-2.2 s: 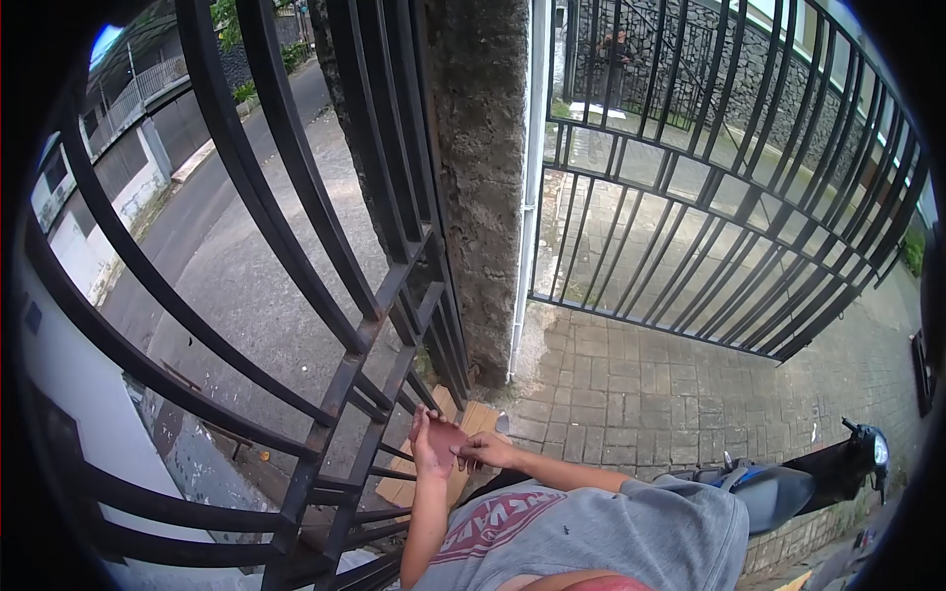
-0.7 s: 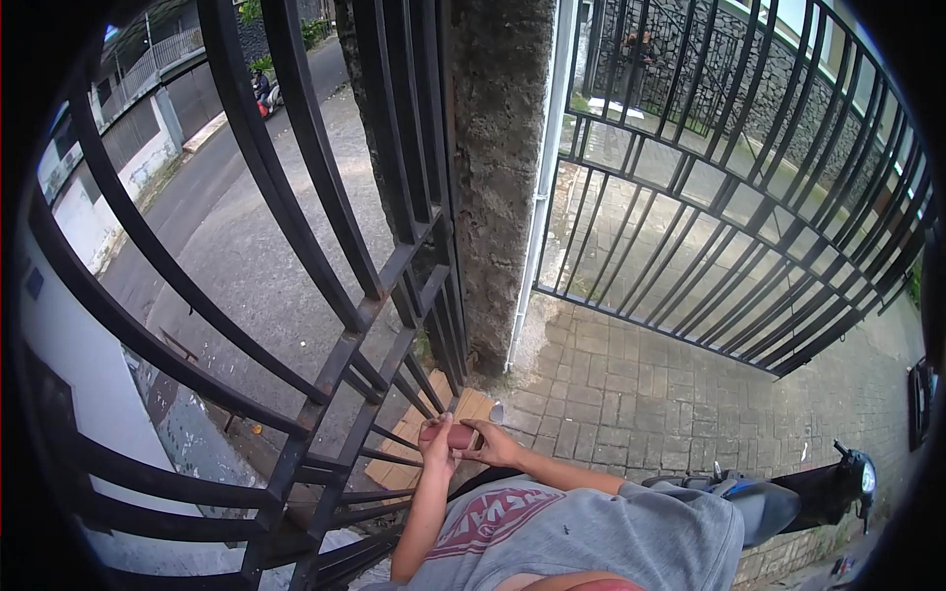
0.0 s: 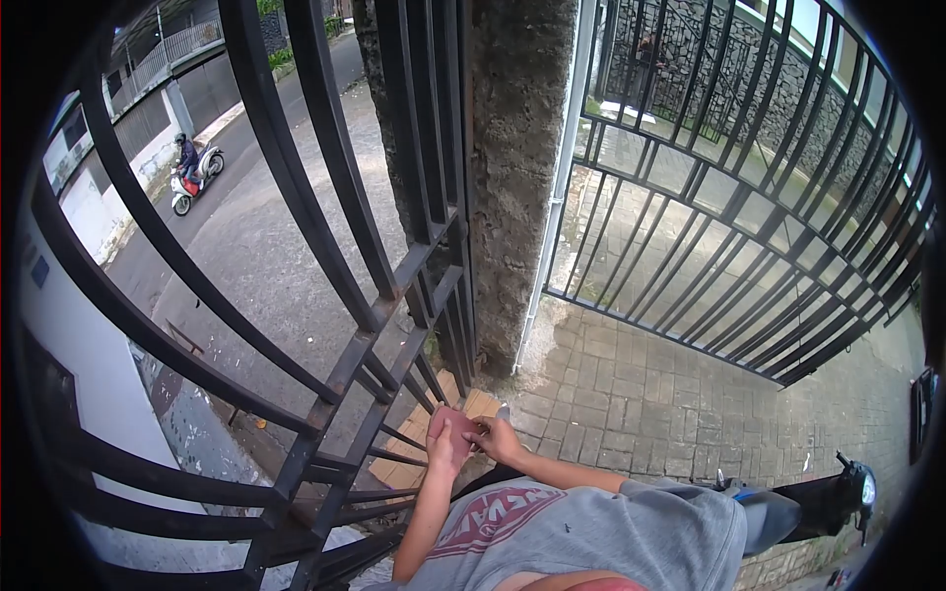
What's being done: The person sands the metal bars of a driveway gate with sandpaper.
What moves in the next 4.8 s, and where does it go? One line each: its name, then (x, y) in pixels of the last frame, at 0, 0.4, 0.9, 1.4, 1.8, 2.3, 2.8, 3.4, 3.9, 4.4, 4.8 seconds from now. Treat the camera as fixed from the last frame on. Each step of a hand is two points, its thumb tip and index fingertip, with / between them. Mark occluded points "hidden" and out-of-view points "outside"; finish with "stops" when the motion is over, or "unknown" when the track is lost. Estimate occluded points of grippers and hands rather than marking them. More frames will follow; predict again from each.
red sandpaper sheet with blue backing: (454, 428) (450, 430) (456, 435) (461, 423) (460, 413) (457, 424) (457, 425) (474, 407) (490, 381) (509, 363) (533, 352)
left hand: (452, 420)/(444, 404) (444, 411)/(441, 409) (450, 407)/(451, 413) (443, 403)/(451, 405) (433, 406)/(452, 398) (446, 405)/(448, 408) (448, 406)/(447, 408) (474, 403)/(471, 396) (492, 374)/(489, 368) (511, 357)/(508, 356) (536, 350)/(532, 347)
right hand: (465, 436)/(471, 426) (458, 439)/(461, 423) (465, 457)/(463, 419) (466, 434)/(467, 423) (478, 419)/(472, 417) (463, 442)/(468, 419) (465, 439)/(467, 427) (481, 419)/(479, 413) (505, 386)/(498, 387) (523, 364)/(517, 367) (549, 355)/(545, 360)

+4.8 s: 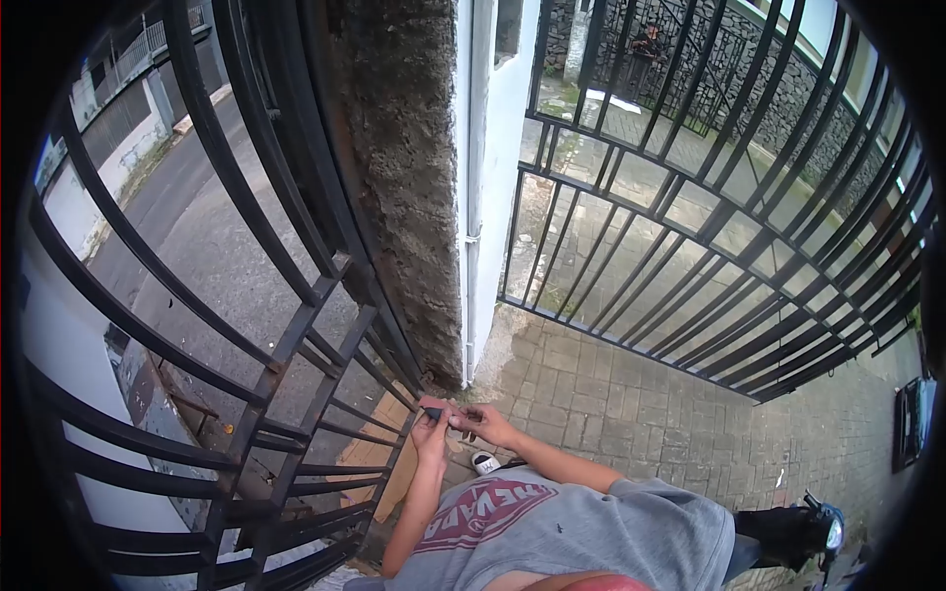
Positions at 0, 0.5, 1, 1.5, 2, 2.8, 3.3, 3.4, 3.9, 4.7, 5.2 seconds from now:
red sandpaper sheet with blue backing: (440, 412) (458, 400) (427, 429) (431, 436) (436, 432) (428, 430) stops
left hand: (444, 410)/(443, 403) (465, 403)/(470, 402) (429, 423)/(437, 422) (424, 431)/(439, 427) (444, 426)/(445, 419) (430, 423)/(438, 423) (426, 430)/(434, 432) (425, 429)/(435, 430) (434, 432)/(437, 432) (424, 431)/(431, 426) (423, 428)/(430, 427)
right hand: (453, 421)/(454, 421) (474, 415)/(473, 413) (445, 442)/(445, 435) (445, 451)/(447, 447) (451, 446)/(451, 433) (443, 440)/(440, 432) (434, 444)/(437, 441) (435, 445)/(438, 440) (439, 449)/(441, 440) (438, 450)/(450, 435) (449, 429)/(449, 438)

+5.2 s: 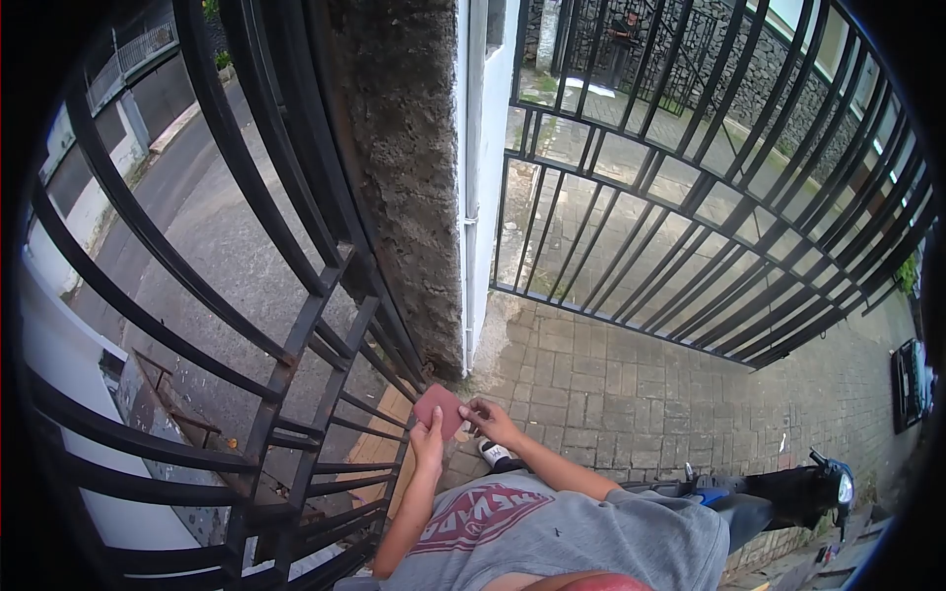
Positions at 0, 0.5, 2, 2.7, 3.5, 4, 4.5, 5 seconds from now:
red sandpaper sheet with blue backing: (439, 411) (436, 431) (207, 427) (180, 500) (192, 476) (205, 471) (221, 476) (217, 468)
left hand: (438, 410)/(444, 409) (423, 425)/(432, 425) (212, 426)/(195, 401) (191, 504)/(169, 484) (197, 479)/(179, 450) (207, 479)/(196, 449) (226, 482)/(215, 457) (213, 478)/(208, 451)
right hand: (463, 408)/(463, 417) (444, 424)/(445, 429) (405, 443)/(414, 444) (435, 438)/(442, 436) (405, 485)/(409, 478) (404, 519)/(406, 512) (434, 528)/(436, 520) (481, 538)/(483, 532)

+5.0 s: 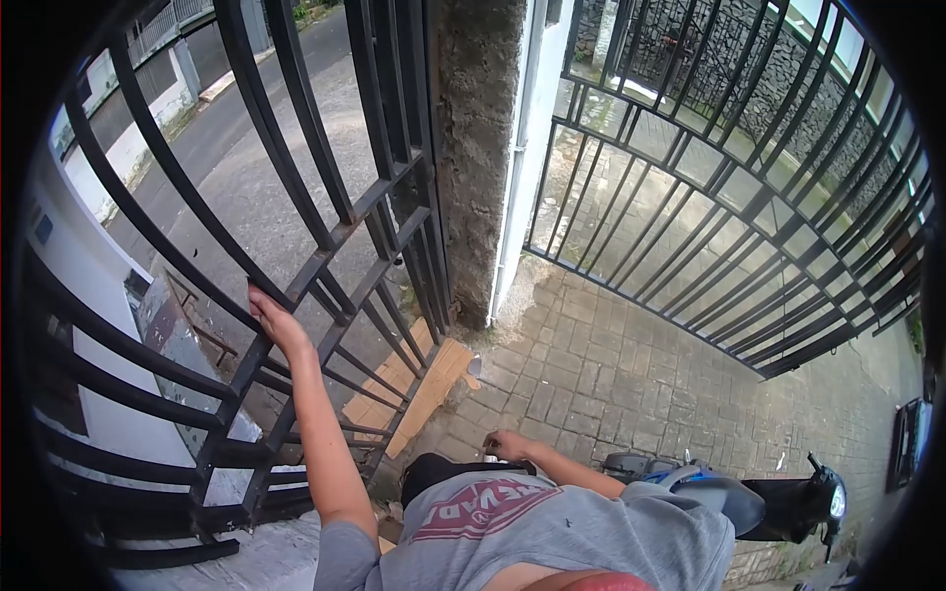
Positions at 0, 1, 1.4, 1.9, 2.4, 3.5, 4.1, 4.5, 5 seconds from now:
red sandpaper sheet with blue backing: (256, 293) (275, 332) (293, 318) (266, 311) (260, 298) (278, 306) stops
left hand: (251, 294)/(251, 280) (276, 342)/(266, 312) (262, 388)/(249, 352) (198, 403)/(166, 388) (182, 356)/(188, 356) (180, 360)/(189, 366) stops
right hand: (481, 449)/(484, 447) (301, 361)/(296, 329) (312, 336)/(314, 334) (288, 328)/(287, 319) (284, 318)/(287, 311) (275, 312)/(298, 313) (271, 310)/(299, 325) (271, 308)/(294, 337) (274, 310)/(290, 340)

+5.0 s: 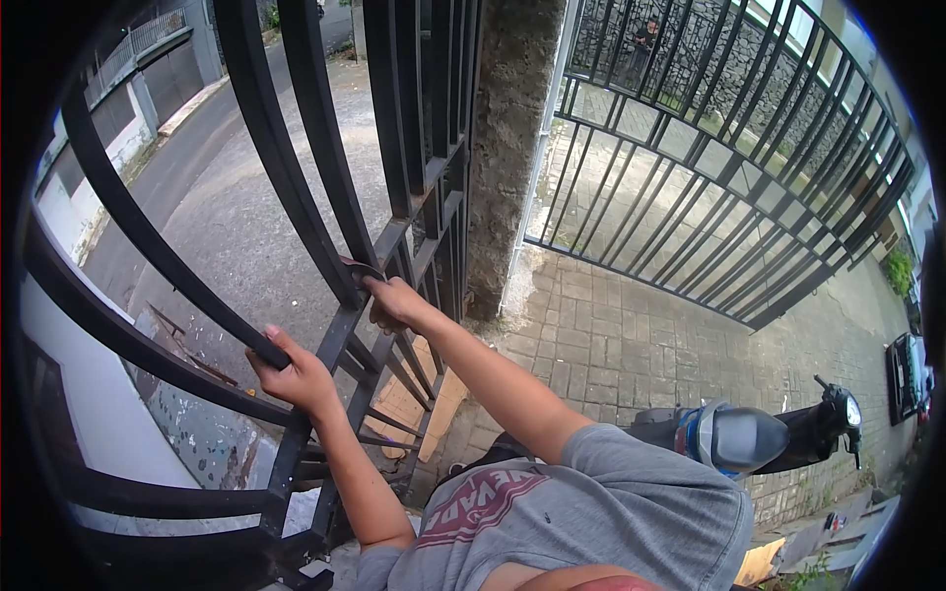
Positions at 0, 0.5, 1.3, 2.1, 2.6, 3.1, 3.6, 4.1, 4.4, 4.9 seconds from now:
right hand: (359, 275)/(373, 311) (359, 273)/(374, 303) (368, 289)/(389, 299) (358, 277)/(377, 292) (360, 276)/(389, 298) (353, 276)/(374, 298) stops

